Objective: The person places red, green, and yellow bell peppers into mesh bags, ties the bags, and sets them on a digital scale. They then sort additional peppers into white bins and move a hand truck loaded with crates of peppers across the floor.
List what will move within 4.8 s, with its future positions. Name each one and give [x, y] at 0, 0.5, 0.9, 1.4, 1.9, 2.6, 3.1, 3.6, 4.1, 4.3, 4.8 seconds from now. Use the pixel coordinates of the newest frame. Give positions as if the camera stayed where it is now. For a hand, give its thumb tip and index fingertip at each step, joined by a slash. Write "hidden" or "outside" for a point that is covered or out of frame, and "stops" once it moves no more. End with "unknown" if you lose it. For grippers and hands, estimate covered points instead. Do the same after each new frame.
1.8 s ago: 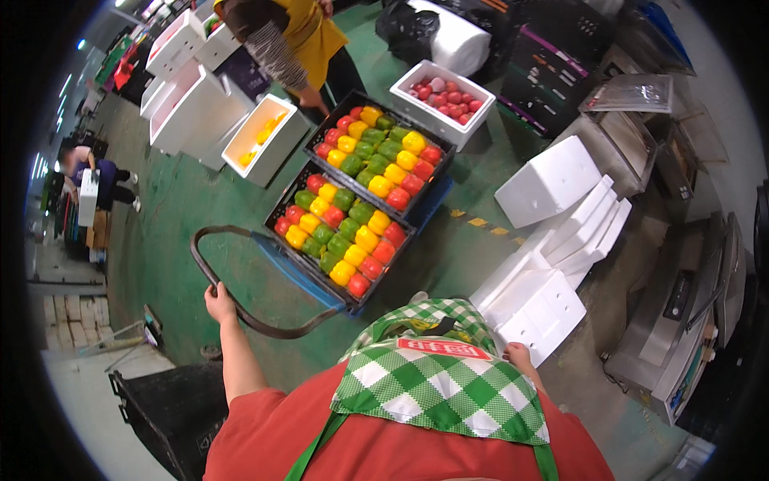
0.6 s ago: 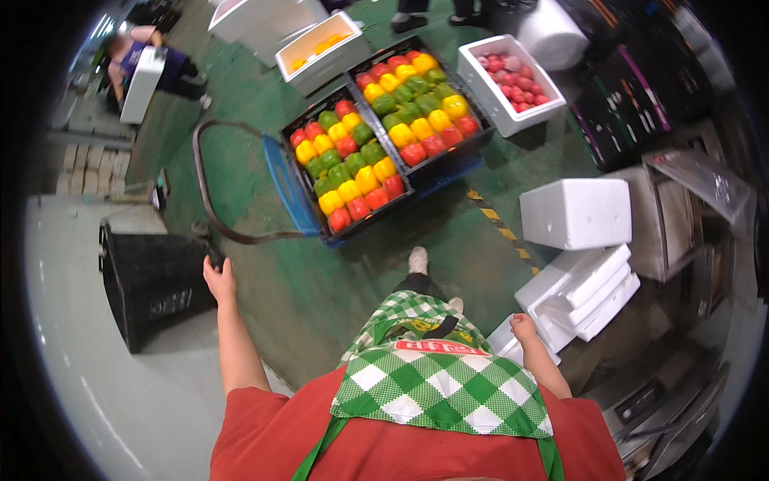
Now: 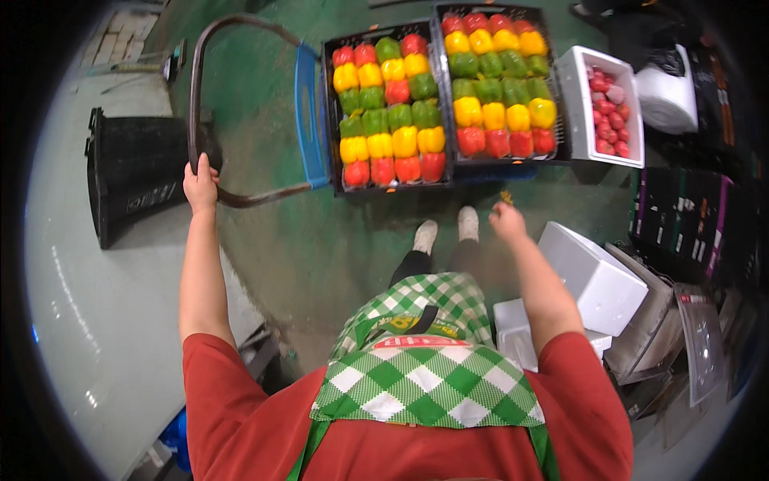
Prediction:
blue hand truck with metal handle: [310, 118] [313, 130] [314, 132] [312, 124] [294, 142] [322, 183] [325, 187] [348, 159] stops
black crate of bell peppers: [499, 84] [502, 97] [501, 102] [530, 94] stops
left hand: [204, 154]/[208, 162] [192, 164]/[195, 162] [193, 162]/[197, 160] [205, 158]/[207, 162] [208, 189]/[200, 189] [311, 298]/[288, 286] [324, 304]/[315, 296] [275, 369]/[279, 369] [270, 360]/[270, 359] [221, 319]/[221, 317] [195, 310]/[200, 314]
right hand: [490, 216]/[495, 208] [488, 173]/[490, 165] [491, 177]/[492, 179] [482, 215]/[483, 196] [519, 285]/[526, 277] [421, 307]/[418, 287] [457, 334]/[459, 311] [359, 365]/[352, 341] [228, 336]/[218, 309] [202, 276]/[198, 251] [195, 165]/[207, 152]

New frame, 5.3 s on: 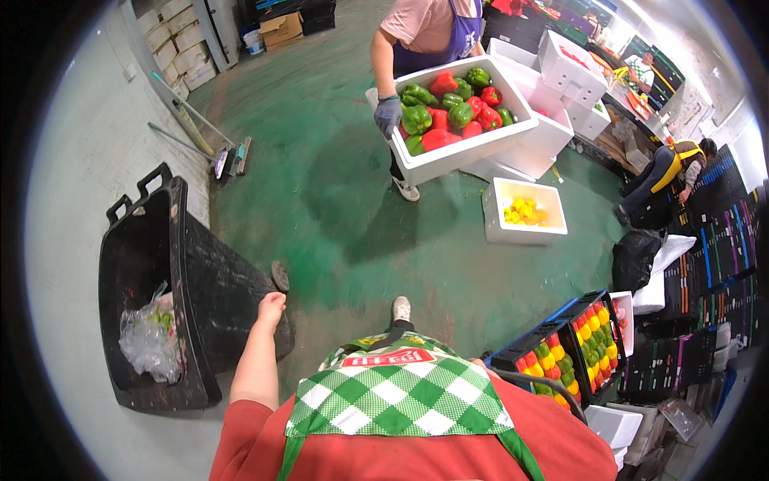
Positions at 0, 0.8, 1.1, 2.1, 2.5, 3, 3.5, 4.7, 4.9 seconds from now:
left hand: [283, 299]/[282, 299] [287, 272]/[287, 275] [283, 230]/[282, 232] [299, 176]/[297, 180] [272, 163]/[271, 168] [265, 126]/[262, 129] [310, 74]/[310, 76] [392, 59]/[390, 60] [404, 57]/[402, 60]
right hand: [457, 362]/[459, 363] [451, 280]/[454, 282] [433, 274]/[438, 278] [474, 195]/[482, 200] [498, 150]/[506, 156] [362, 129]/[367, 132] [433, 52]/[441, 47] [507, 82]/[514, 88] [565, 66]/[573, 75]

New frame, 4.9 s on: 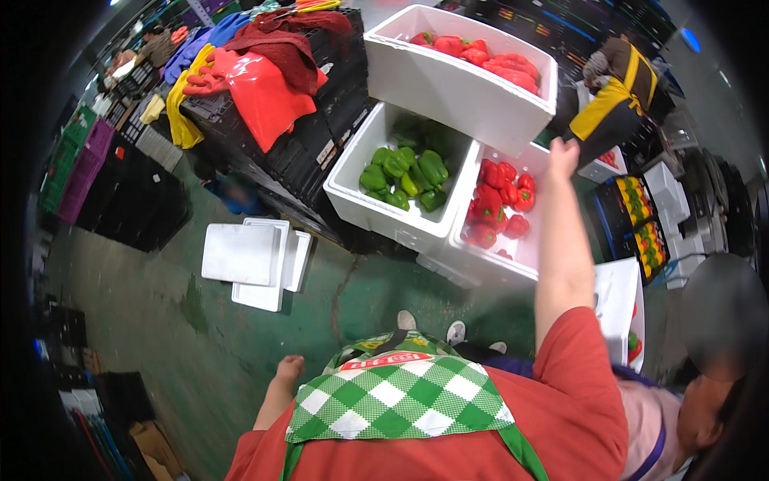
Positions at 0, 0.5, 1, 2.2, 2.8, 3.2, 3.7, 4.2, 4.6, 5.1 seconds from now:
left hand: [301, 357]/[300, 358] [313, 369]/[311, 371] [315, 356]/[314, 356] [291, 431]/[294, 431] [362, 452]/[365, 451] outside [297, 370]/[304, 362] [268, 361]/[273, 353] [269, 311]/[271, 301] [312, 364]/[340, 340]
right hand: [551, 139]/[564, 141] [499, 2]/outside [407, 315]/[406, 308] [359, 302]/[362, 299] [244, 319]/[246, 317] [243, 401]/[245, 399] [230, 434]/[230, 432] [259, 446]/[263, 446] [255, 422]/[257, 420] [276, 449]/[279, 447]

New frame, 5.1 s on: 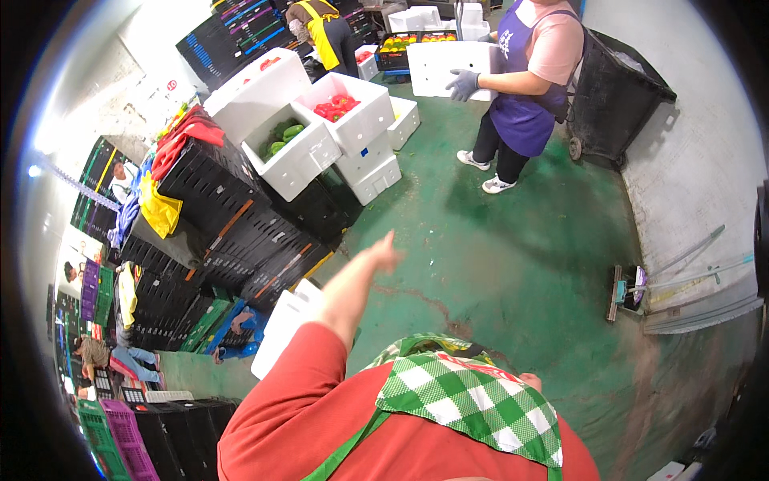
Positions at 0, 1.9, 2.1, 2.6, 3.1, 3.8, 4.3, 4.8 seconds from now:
left hand: [407, 260]/[396, 235] [605, 306]/[598, 304] [668, 350]/[665, 348] [673, 338]/[669, 337] [705, 350]/[703, 347] [715, 326]/[714, 328] [740, 304]/[738, 303] [740, 306]/[738, 306]
right hand: [521, 378]/[521, 377] [557, 468]/[554, 468] [547, 463]/[543, 461] [646, 470]/[643, 471] [667, 440]/[663, 442] [712, 413]/[711, 413] [715, 393]/[714, 395] [727, 383]/[726, 385]

